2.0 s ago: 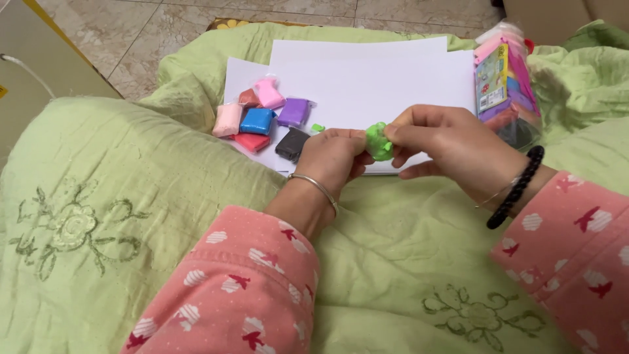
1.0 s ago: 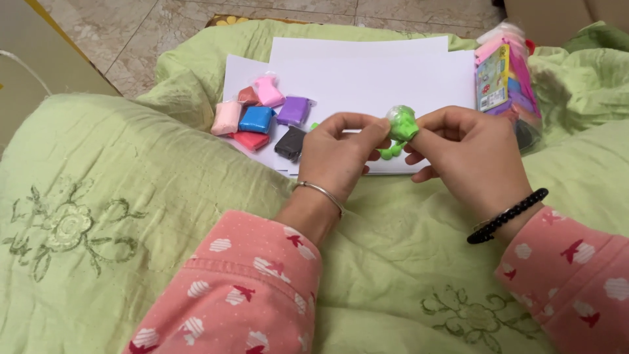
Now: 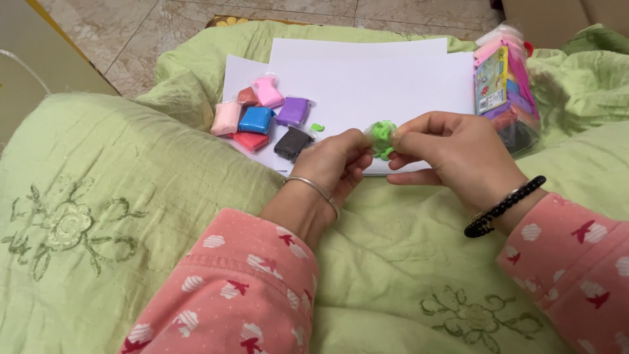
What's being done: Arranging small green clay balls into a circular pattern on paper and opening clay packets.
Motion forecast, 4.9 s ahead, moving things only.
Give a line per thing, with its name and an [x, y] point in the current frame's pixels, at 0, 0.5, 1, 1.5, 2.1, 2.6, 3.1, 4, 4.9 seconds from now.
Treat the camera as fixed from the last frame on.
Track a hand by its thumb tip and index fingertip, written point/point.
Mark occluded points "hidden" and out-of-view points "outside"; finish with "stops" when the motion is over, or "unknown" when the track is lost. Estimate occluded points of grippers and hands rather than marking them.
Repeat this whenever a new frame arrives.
green clay lump: [382, 140] [383, 110] [388, 131] [387, 117] [400, 117] [402, 118] [407, 121] [416, 107] [432, 112]
clear plastic wrapper: [374, 136] [376, 129] [373, 124] [364, 123] [370, 129] [374, 134] [377, 135] [376, 119] [389, 119]
left hand: [367, 139]/[363, 144] [366, 128]/[364, 125] [372, 131]/[373, 125] [353, 121]/[356, 121] [351, 130]/[356, 131] [355, 134]/[360, 134] [354, 133]/[365, 135] [355, 122]/[376, 112] [374, 119]/[388, 114]
right hand: [393, 138]/[396, 147] [393, 138]/[388, 143] [401, 137]/[397, 143] [378, 130]/[378, 107] [380, 136]/[377, 113] [396, 130]/[396, 119] [411, 126]/[409, 116] [404, 112]/[401, 106] [413, 103]/[415, 107]

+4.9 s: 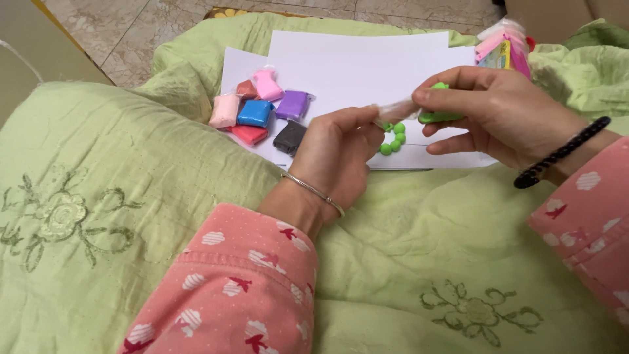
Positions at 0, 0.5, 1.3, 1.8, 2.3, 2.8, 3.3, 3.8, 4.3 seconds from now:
green clay lump: [437, 104] [470, 106] hidden hidden hidden [413, 109] stops
clear plastic wrapper: [393, 111] [385, 108] [370, 102] [369, 103] [371, 98] [364, 112] [363, 105] [365, 95] [376, 105]
left hand: [378, 111]/[392, 106] [360, 105]/[400, 102] [360, 91]/[376, 100] [358, 102]/[361, 99] [361, 100]/[372, 94] [355, 113]/[350, 109] [350, 110]/[347, 114] [349, 109]/[352, 110] [357, 124]/[356, 127]
right hand: [418, 95]/[419, 99] [448, 88]/[447, 96] [391, 103]/[392, 104] [385, 104]/[388, 114] [393, 114]/[389, 86] [443, 82]/[449, 81] [423, 98]/[417, 95] [409, 95]/[400, 82] [378, 99]/[381, 111]

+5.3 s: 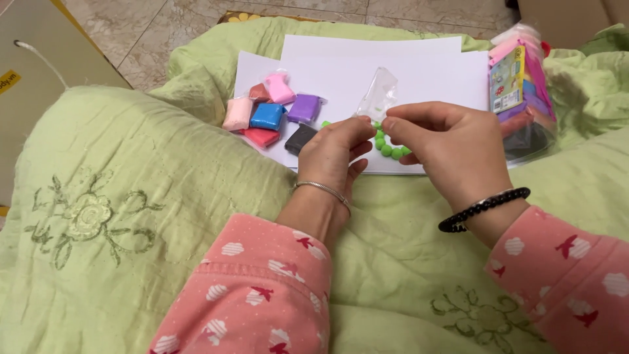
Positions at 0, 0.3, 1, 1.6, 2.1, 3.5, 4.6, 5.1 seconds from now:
clear plastic wrapper: [377, 95] [381, 104] [383, 99] [371, 115] [383, 122] [384, 99] [375, 106] [355, 100]
left hand: [369, 127]/[365, 121] [374, 128]/[370, 124] [365, 122]/[358, 124] [369, 138]/[363, 133] [376, 129]/[377, 127] [376, 126]/[363, 126] [366, 127]/[372, 129] [351, 124]/[351, 127]
right hand: [385, 123]/[386, 119] [384, 127]/[385, 131] [387, 133]/[385, 129] [387, 129]/[390, 127] [397, 122]/[398, 126] [381, 134]/[384, 125] [450, 101]/[445, 99] [431, 126]/[423, 126]

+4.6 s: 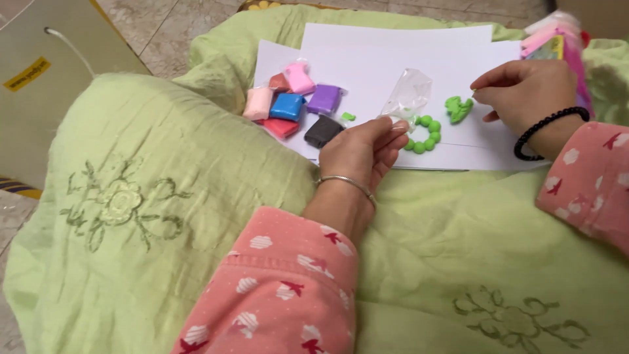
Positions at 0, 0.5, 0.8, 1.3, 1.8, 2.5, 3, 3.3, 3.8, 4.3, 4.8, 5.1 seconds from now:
green clay lump: [458, 109] [458, 109] [458, 109] [458, 109] [466, 110] [485, 91] [413, 110] [414, 124] [421, 108] [431, 118] [418, 124] [424, 110]
clear plastic wrapper: [408, 96] [385, 91] [376, 49] [390, 60] stops
tiny green clay scrap: [349, 116] [349, 116] [358, 109] [371, 100] [381, 92] [387, 100] hidden hidden hidden hidden hidden hidden
left hand: [390, 119]/[396, 121] [373, 116]/[373, 119] [363, 80]/[360, 85] [347, 114]/[351, 110] [366, 93]/[374, 88] [385, 106]/[389, 100] [389, 117]/[401, 110] [397, 108]/[409, 109] [403, 101]/[413, 104] [407, 110]/[415, 112] [400, 112]/[410, 113] [410, 100]/[424, 99]
right hand: [478, 94]/[472, 91] [456, 120]/[447, 119] [442, 141]/[443, 124] [456, 124]/[450, 103] [459, 126]/[457, 101] [486, 83]/[488, 83] [402, 128]/[404, 119] [405, 125]/[404, 108] [413, 119]/[415, 81] [415, 120]/[412, 107] [414, 113]/[407, 105] [423, 93]/[392, 99]

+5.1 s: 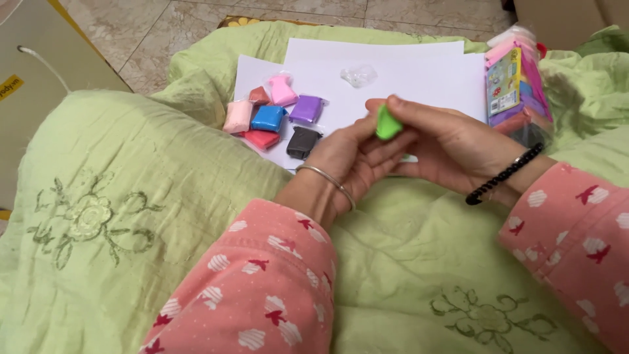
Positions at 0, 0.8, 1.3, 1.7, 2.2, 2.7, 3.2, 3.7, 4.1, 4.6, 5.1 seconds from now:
green clay lump: [387, 123] [386, 128] [393, 124] [390, 136] [386, 133] [389, 140] [388, 140] [388, 144] [382, 161] [377, 163] [372, 151]
small green clay piece: hidden hidden hidden hidden hidden hidden hidden hidden hidden [425, 110] [384, 130]
left hand: [384, 113]/[398, 111] [384, 125]/[385, 129] [387, 118]/[399, 121] [389, 121]/[393, 129] [384, 116]/[388, 118] [388, 126]/[390, 131] [395, 126]/[393, 127] [398, 132]/[404, 128] [396, 149]/[400, 146] [397, 144]/[389, 137] [374, 127]/[376, 109]
right hand: [394, 106]/[367, 111] [382, 133]/[375, 126] [390, 138]/[387, 118] [393, 137]/[389, 133] [388, 138]/[378, 124] [392, 133]/[394, 136] [398, 142]/[392, 128] [398, 132]/[392, 128] [393, 149]/[393, 143] [412, 120]/[413, 126] [376, 135]/[375, 138]

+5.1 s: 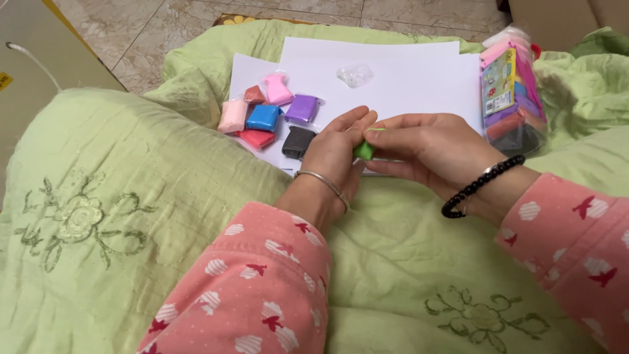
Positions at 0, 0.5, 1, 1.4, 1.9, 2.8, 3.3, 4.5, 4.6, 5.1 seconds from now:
green clay lump: [365, 150] [448, 81] [446, 132] stops
small green clay piece: [376, 130] [432, 91] [476, 61] [399, 120] [390, 129] [393, 128] [398, 140] [395, 143] [392, 143] [389, 133]
left hand: [366, 127]/[369, 108] [354, 111]/[358, 122] [359, 117]/[363, 125] [380, 114]/[388, 128] [383, 119]/[391, 128] [390, 133]/[386, 131] [393, 144]/[384, 142] [393, 143]/[379, 137] [392, 145]/[380, 140] [388, 144]/[385, 131]
right hand: [369, 134]/[367, 138] [449, 66]/[458, 62] [466, 69]/[472, 68] [393, 126]/[403, 117] [390, 135]/[388, 127] [391, 140]/[388, 130] [393, 143]/[393, 141] [453, 115]/[458, 114] [455, 120]/[460, 122] [447, 118]/[447, 117]

